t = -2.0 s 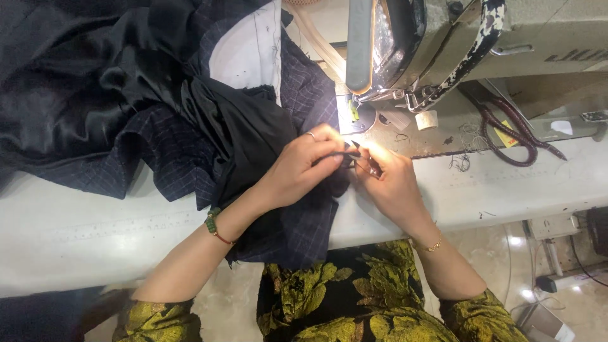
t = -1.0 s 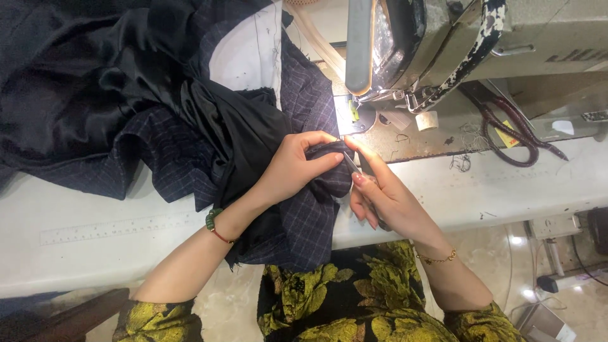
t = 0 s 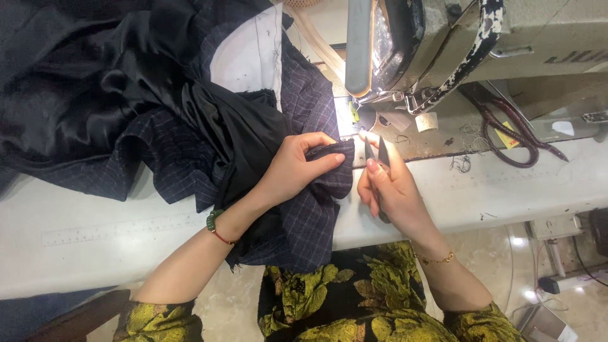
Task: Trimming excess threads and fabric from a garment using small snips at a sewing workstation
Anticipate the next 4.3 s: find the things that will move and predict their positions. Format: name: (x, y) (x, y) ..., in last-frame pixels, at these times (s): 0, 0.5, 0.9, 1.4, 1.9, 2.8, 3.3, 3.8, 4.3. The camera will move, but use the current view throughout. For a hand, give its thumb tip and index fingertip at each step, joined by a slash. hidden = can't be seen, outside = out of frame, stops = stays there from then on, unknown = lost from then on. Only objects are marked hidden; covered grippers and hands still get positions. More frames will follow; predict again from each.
small metal thread snips: (377, 161) (378, 159) (395, 148) (379, 159) (364, 163) (357, 160) (352, 183) stops
left hand: (341, 159)/(341, 157) (341, 160)/(343, 158) (343, 158)/(346, 152) (338, 151)/(342, 151) (338, 149)/(345, 153) (325, 155)/(313, 165) (322, 164)/(310, 172) (322, 169)/(310, 175) (322, 171)/(312, 178)
right hand: (372, 163)/(360, 137) (351, 162)/(355, 154) (381, 146)/(387, 154) (370, 164)/(370, 157) (354, 169)/(360, 159) (347, 167)/(347, 157) (346, 170)/(335, 190) stops

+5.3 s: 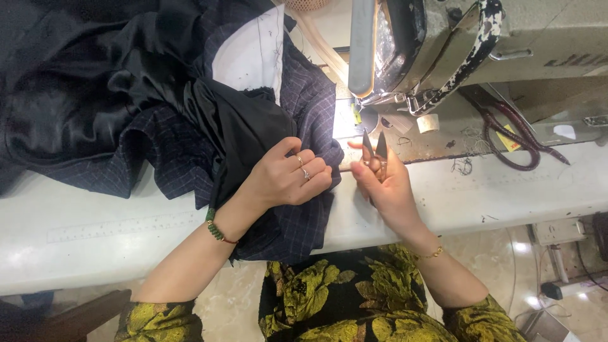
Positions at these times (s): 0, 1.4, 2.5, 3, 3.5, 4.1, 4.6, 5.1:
dark plaid jacket with black lining: (196, 108) (198, 108) (198, 108) (186, 109) (172, 125) (74, 180) (164, 112) (189, 110)
small metal thread snips: (375, 160) (359, 174) hidden hidden (368, 131) (315, 85) (343, 118) (368, 148)
left hand: (327, 169)/(317, 179) (320, 178)/(310, 190) (336, 130)/(340, 139) (353, 172)/(355, 153) (345, 188)/(337, 174) (225, 162)/(221, 141) (317, 149)/(312, 146) (343, 180)/(347, 164)
right hand: (356, 163)/(351, 151) (354, 178)/(351, 175) unknown

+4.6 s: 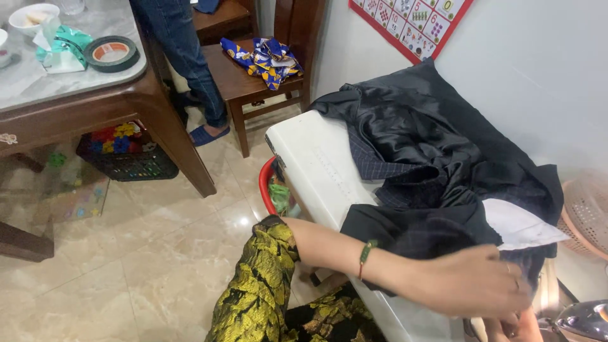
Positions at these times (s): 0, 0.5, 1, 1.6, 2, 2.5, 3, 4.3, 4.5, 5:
dark plaid jacket with black lining: (454, 185) (451, 195) (442, 193) (459, 203) (459, 202) (459, 203) (458, 202) (455, 201) (452, 200) (460, 202)
small metal thread snips: (540, 316) outside outside outside outside outside outside outside outside outside
left hand: (509, 305)/(511, 300) outside/(499, 340) (511, 314)/(508, 320) (506, 314)/(500, 324) (504, 312)/(491, 319) (506, 312)/(488, 318) (505, 312)/(484, 317) (499, 306)/(486, 319) (497, 306)/(489, 321) (511, 318)/(494, 322)

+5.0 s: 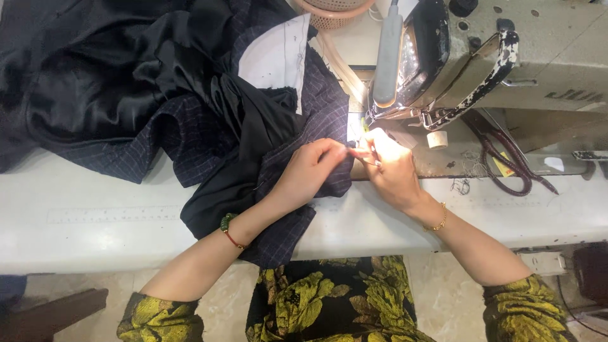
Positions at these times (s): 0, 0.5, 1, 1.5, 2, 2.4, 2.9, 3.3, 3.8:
dark plaid jacket with black lining: (219, 103) (219, 100) (220, 99) (220, 97) (218, 98) (220, 100) (218, 86) stops
small metal thread snips: (374, 154) (374, 150) (365, 158) (362, 156) (375, 150) (363, 160) (373, 164) (357, 173) (355, 173)
left hand: (343, 149)/(340, 162) (341, 152)/(341, 141) (341, 154)/(347, 145) (341, 153)/(346, 149) (345, 157)/(347, 151) (347, 167)/(349, 159) (329, 144)/(316, 160) (323, 147)/(311, 165) (317, 146)/(308, 163)
right hand: (356, 150)/(364, 153) (360, 153)/(368, 137) (361, 162)/(365, 153) (359, 161)/(365, 154) (357, 158)/(358, 137) (355, 166)/(355, 164) (369, 171)/(366, 175) (349, 165)/(346, 194) (343, 163)/(341, 191)

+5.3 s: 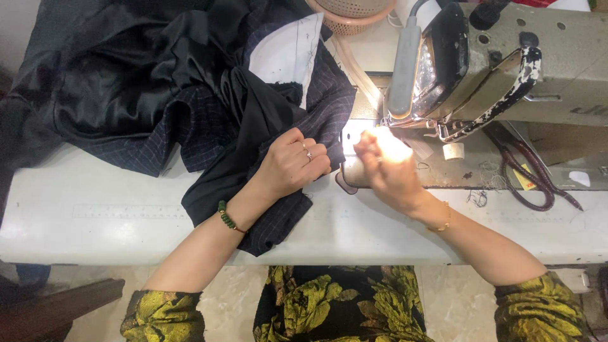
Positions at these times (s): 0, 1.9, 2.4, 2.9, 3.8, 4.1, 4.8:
dark plaid jacket with black lining: (230, 97) (230, 101) (250, 109) (268, 120) (277, 147) (278, 127) (272, 133)
small metal thread snips: hidden (393, 190) (393, 190) (393, 190) (393, 190) (393, 190) (378, 184)
left hand: (323, 148)/(313, 170) (334, 164)/(315, 173) (334, 160)/(312, 173) (336, 164)/(338, 158) (351, 184)/(347, 182) (360, 170)/(354, 160) (341, 176)/(342, 173)
right hand: (354, 150)/(358, 151) (492, 298)/(486, 267) unknown

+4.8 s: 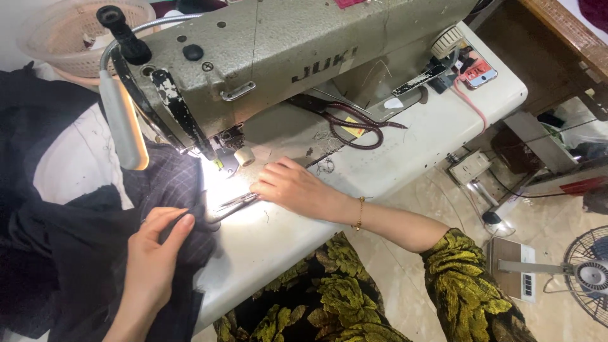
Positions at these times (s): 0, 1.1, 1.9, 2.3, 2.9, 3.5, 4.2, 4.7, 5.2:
dark plaid jacket with black lining: (76, 228) (49, 224) (27, 227) (25, 227) (31, 226) (30, 244) (15, 251) outside (23, 276)
small metal thread snips: (237, 203) (239, 205) (232, 213) (230, 211) (221, 202) (206, 195) (231, 172) (151, 181) (238, 197)
left hand: (191, 219)/(194, 215) (188, 210)/(196, 205) (183, 203)/(195, 194) (182, 203)/(194, 195) (184, 203)/(195, 196) (183, 201)/(197, 198) (168, 233)/(178, 224) (64, 259)/(82, 232) (157, 264)/(169, 253)
right hand: (260, 196)/(257, 192) (251, 196)/(251, 191) (213, 213)/(213, 211) (209, 214)/(211, 213) (211, 212)/(208, 207) (198, 203)/(190, 196) (217, 181)/(221, 173) (117, 208)/(138, 200) (227, 199)/(221, 201)

